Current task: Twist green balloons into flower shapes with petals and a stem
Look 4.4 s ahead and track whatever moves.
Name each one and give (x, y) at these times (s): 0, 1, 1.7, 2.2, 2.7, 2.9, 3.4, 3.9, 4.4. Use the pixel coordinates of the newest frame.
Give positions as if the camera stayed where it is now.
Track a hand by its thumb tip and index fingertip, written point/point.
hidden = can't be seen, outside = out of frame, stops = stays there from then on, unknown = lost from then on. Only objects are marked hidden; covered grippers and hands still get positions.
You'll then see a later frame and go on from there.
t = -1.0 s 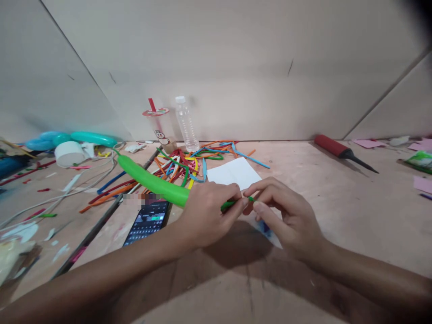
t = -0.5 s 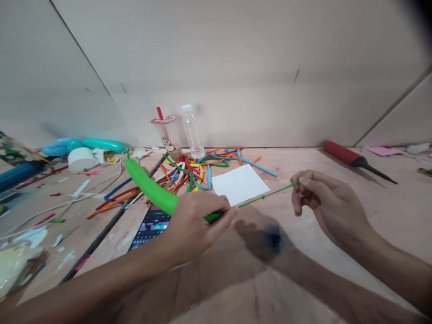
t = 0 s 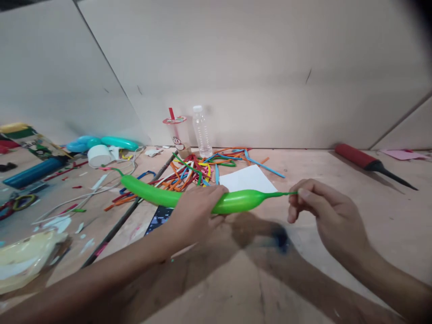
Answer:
long green balloon: (189, 201) (196, 213) (239, 235) (245, 245) (244, 233) (249, 229) (243, 233) (239, 236) (215, 232)
left hand: (222, 211)/(227, 197) (222, 228)/(222, 217) (231, 243)/(238, 226) (237, 244)/(240, 238) (224, 234)/(228, 224) (220, 230)/(221, 223) (222, 234)/(223, 225) (236, 243)/(240, 233) (232, 244)/(239, 232)
right hand: (295, 191)/(296, 208) (290, 239)/(284, 245) (278, 250)/(274, 250) (266, 268)/(264, 245) (274, 252)/(274, 239) (279, 246)/(280, 228) (278, 250)/(277, 249) (274, 259)/(275, 238) (290, 251)/(279, 256)

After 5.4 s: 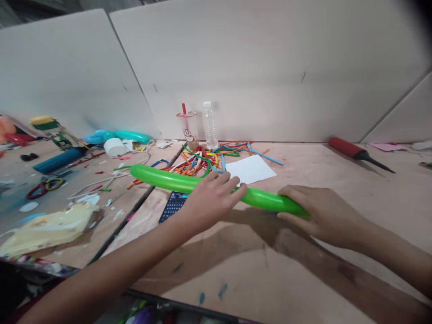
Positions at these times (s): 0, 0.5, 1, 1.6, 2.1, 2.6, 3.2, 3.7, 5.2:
long green balloon: (226, 192) (230, 211) (211, 212) (215, 211) (211, 213) (232, 190) (249, 210) (255, 200) (267, 201)
left hand: (236, 194)/(241, 189) (248, 223)/(252, 203) (252, 230)/(255, 226) (247, 219)/(255, 206) (257, 232)/(260, 229) (234, 194)/(237, 182) (238, 213)/(240, 208) (232, 200)/(236, 190) (238, 206)/(232, 192)
right hand: (280, 213)/(279, 203) (275, 233)/(275, 224) (281, 235)/(271, 240) (277, 231)/(271, 214) (285, 236)/(276, 245) (299, 207)/(297, 203) (282, 225)/(283, 231) (292, 217)/(295, 213) (296, 210)/(289, 199)

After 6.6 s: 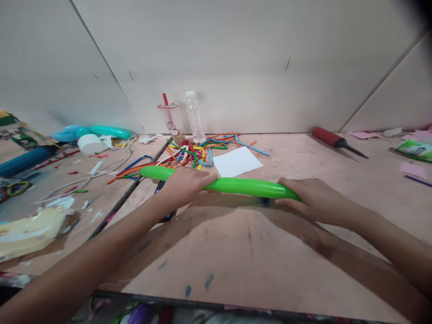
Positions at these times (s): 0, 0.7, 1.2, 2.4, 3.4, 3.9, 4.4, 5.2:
long green balloon: (240, 186) (212, 196) (192, 208) (197, 198) (201, 201) (214, 194) (221, 192) (192, 209)
left hand: (211, 189)/(210, 184) (226, 208)/(236, 190) (239, 222)/(241, 220) (237, 223)/(242, 218) (239, 214)/(243, 205) (225, 201)/(220, 196) (219, 198)/(223, 187) (242, 228)/(240, 229)
right hand: (279, 198)/(282, 197) (264, 217)/(258, 201) (263, 226)/(261, 231) (266, 223)/(260, 229) (261, 224)/(260, 214) (274, 207)/(272, 203) (273, 208)/(275, 201) (259, 232)/(257, 236)

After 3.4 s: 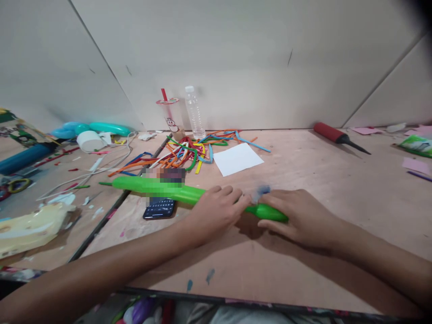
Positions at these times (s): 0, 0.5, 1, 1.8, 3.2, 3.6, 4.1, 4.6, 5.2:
long green balloon: (201, 197) (214, 190) (221, 189) (191, 206) (263, 220) (280, 202) (277, 214) (281, 209) (281, 207)
left hand: (239, 211)/(243, 202) (225, 197)/(220, 192) (219, 195)/(223, 184) (242, 224)/(240, 225) (237, 219)/(238, 217) (232, 200)/(237, 191) (242, 219)/(242, 217) (235, 209)/(237, 203) (229, 208)/(231, 195)
right hand: (261, 221)/(260, 211) (275, 203)/(272, 199) (273, 204)/(275, 197) (259, 228)/(257, 232) (270, 221)/(265, 227) (276, 209)/(272, 203) (268, 218)/(267, 226) (265, 217)/(260, 205) (262, 215)/(259, 203)

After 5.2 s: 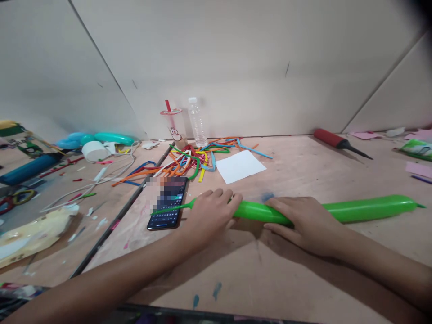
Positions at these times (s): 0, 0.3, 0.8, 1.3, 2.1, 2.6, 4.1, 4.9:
long green balloon: (287, 215) (293, 210) (279, 220) (292, 213) (265, 211) (246, 219) (199, 204) (197, 205)
left hand: (234, 217)/(235, 203) (239, 223)/(236, 214) (243, 236)/(239, 225) (238, 217)/(240, 206) (243, 219)/(241, 208) (257, 235)/(250, 214) (234, 216)/(235, 203) (240, 218)/(240, 204)
right hand: (267, 224)/(264, 211) (270, 222)/(261, 202) (272, 227)/(269, 228) (270, 225)/(266, 207) (270, 221)/(266, 206) (268, 233)/(272, 225) (269, 217)/(263, 199) (267, 219)/(259, 206)

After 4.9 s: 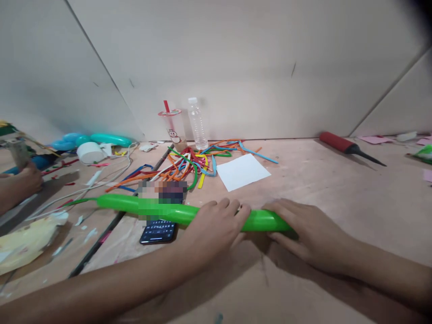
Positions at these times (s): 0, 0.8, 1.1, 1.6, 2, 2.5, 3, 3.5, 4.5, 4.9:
long green balloon: (196, 216) (191, 204) (195, 193) (203, 211) (223, 254) (273, 282) (267, 268) (258, 271) (255, 268) (252, 273)
left hand: (243, 231)/(243, 216) (252, 217)/(253, 214) (239, 198)/(241, 191) (265, 207)/(249, 196) (288, 172)/(284, 213) (286, 193)/(288, 204) (308, 234)/(294, 207) (285, 232)/(285, 219) (302, 246)/(286, 216) (300, 256)/(291, 236)
right hand: (273, 233)/(264, 218) (270, 213)/(271, 223) (276, 202)/(275, 194) (279, 201)/(273, 188) (286, 187)/(279, 176) (310, 185)/(298, 204) (287, 210)/(281, 204) (281, 211)/(282, 208) (281, 224)/(263, 213) (304, 246)/(269, 220)

